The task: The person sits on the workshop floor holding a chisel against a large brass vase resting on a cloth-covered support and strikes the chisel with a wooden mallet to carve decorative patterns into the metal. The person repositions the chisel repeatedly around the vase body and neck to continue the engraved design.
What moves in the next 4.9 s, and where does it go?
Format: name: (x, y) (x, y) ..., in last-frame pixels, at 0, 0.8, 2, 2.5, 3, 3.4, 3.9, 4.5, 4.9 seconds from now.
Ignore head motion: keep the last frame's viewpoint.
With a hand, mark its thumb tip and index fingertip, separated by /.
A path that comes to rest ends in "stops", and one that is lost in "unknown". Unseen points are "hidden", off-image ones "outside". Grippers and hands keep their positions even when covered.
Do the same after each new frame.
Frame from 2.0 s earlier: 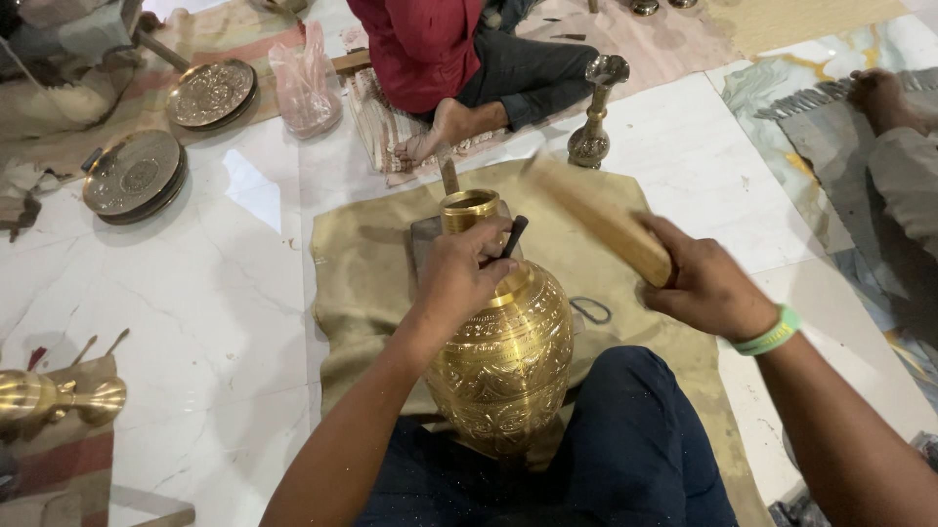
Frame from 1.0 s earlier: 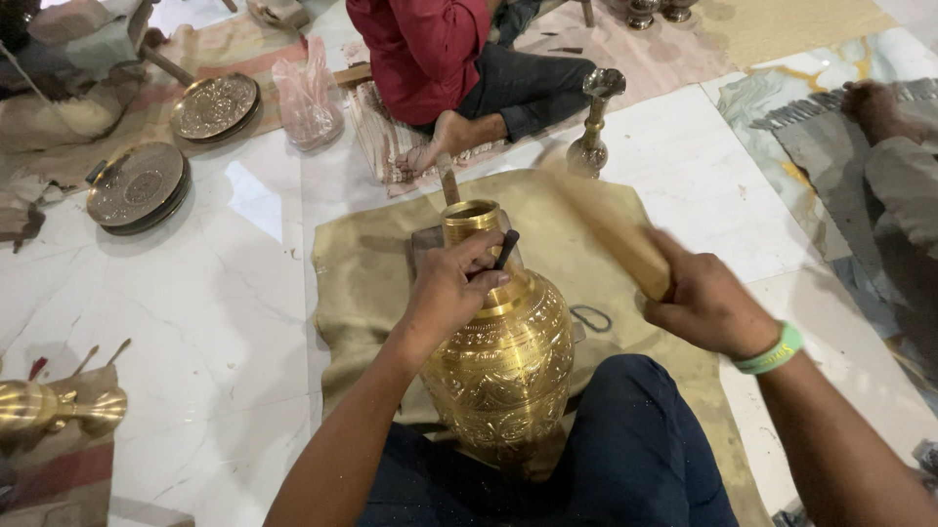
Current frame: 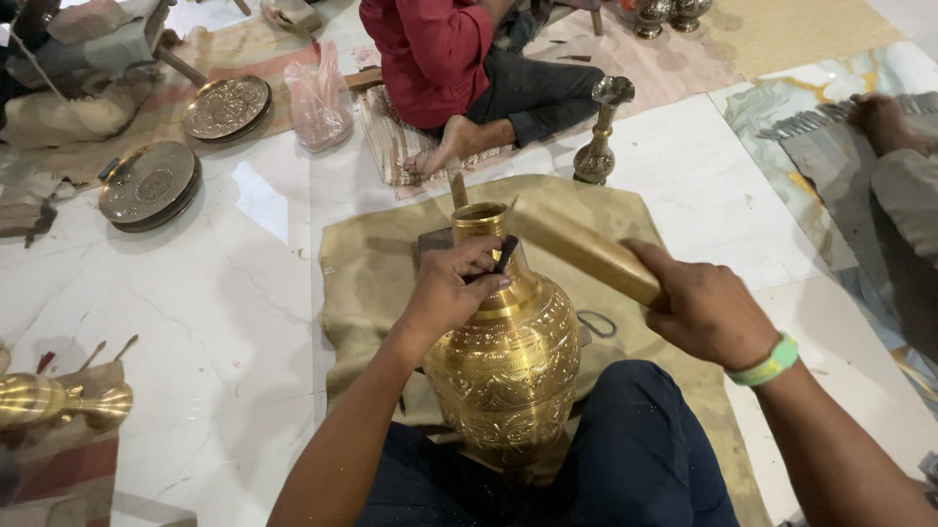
wooden mallet: (589, 253) (607, 233) (621, 198) (592, 227) (667, 176) (665, 186) (612, 203) (584, 204) (571, 199)
dark metal chisel: (504, 256) (503, 258) (506, 256) (511, 253) (529, 237) (528, 236) (523, 235) (504, 244) (493, 248)
large engraved brass vase: (503, 353) (506, 351) (511, 348) (517, 340) (524, 334) (524, 333) (524, 334) stops
left hand: (507, 282)/(504, 240) (506, 282)/(503, 242) (507, 281)/(506, 241) (517, 278)/(515, 234) (533, 266)/(525, 222) (533, 268)/(527, 219) (527, 268)/(523, 221) (511, 273)/(511, 243) (501, 274)/(501, 240)
right hand: (639, 311)/(627, 228) (639, 308)/(632, 230) (651, 301)/(636, 221) (666, 289)/(645, 207) (711, 283)/(676, 202) (714, 273)/(677, 193) (682, 266)/(653, 179) (659, 266)/(629, 184) (638, 257)/(613, 183)

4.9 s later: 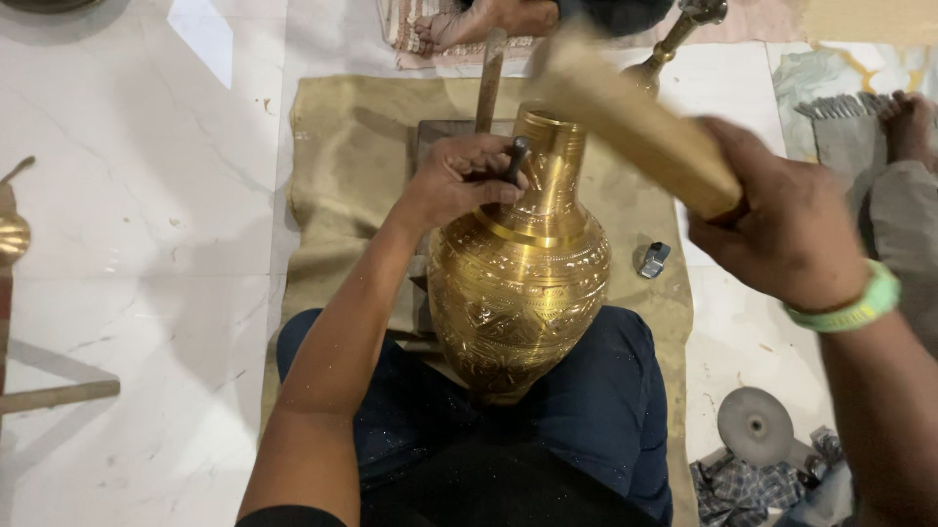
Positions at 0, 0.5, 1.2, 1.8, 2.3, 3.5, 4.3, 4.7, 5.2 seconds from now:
wooden mallet: (640, 127) (652, 291) (682, 180) (692, 170) (729, 156) (667, 186) (652, 176) (652, 168) (637, 173)
dark metal chisel: (514, 161) (564, 156) (577, 158) (571, 155) (568, 150) (561, 153) (548, 157) (542, 155) (528, 160)
left hand: (515, 193)/(525, 154) (567, 187)/(564, 134) (574, 182)/(589, 138) (570, 183)/(582, 138) (566, 176)/(576, 131) (561, 180)/(563, 128) (550, 179)/(554, 126) (543, 178)/(545, 126) (539, 179)/(533, 140)
right hand: (690, 214)/(700, 121) (609, 333)/(637, 310) (671, 264)/(720, 210) (699, 273)/(731, 198) (694, 265)/(730, 184) (705, 273)/(730, 180) (701, 256)/(725, 167) (700, 254)/(716, 159) (712, 240)/(712, 149)

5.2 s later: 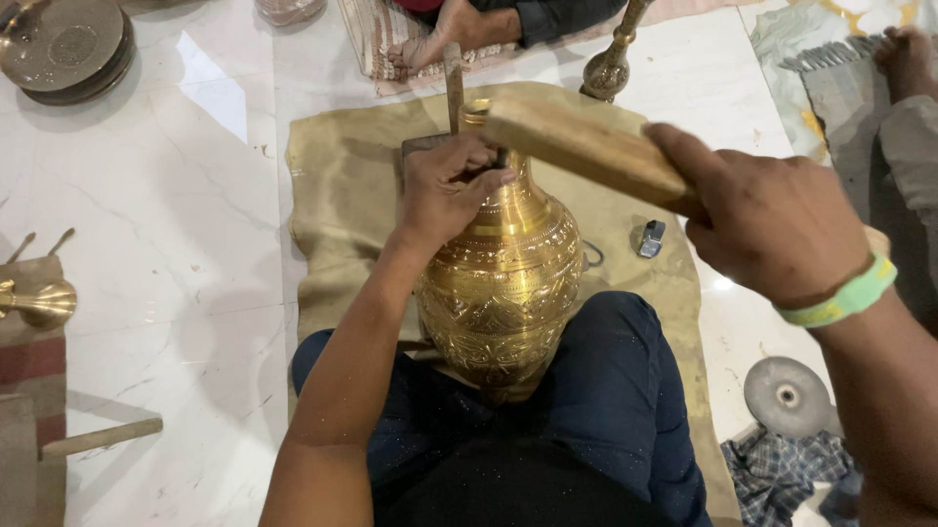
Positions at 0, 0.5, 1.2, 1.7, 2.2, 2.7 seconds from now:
wooden mallet: (601, 152) (593, 101) (581, 137) (561, 116) (541, 116) (569, 126)
dark metal chisel: (500, 158) (495, 148) (482, 157) (475, 151) (466, 155) (464, 160)
left hand: (512, 174)/(502, 139) (505, 175)/(492, 133) (493, 172)/(482, 149) (490, 174)/(483, 152) (480, 174)/(470, 143) (477, 173)/(466, 149)
right hand: (688, 206)/(667, 116) (671, 196)/(656, 105) (656, 181)/(623, 101) (670, 172)/(631, 97) (645, 164)/(605, 85) (664, 144)/(610, 76)

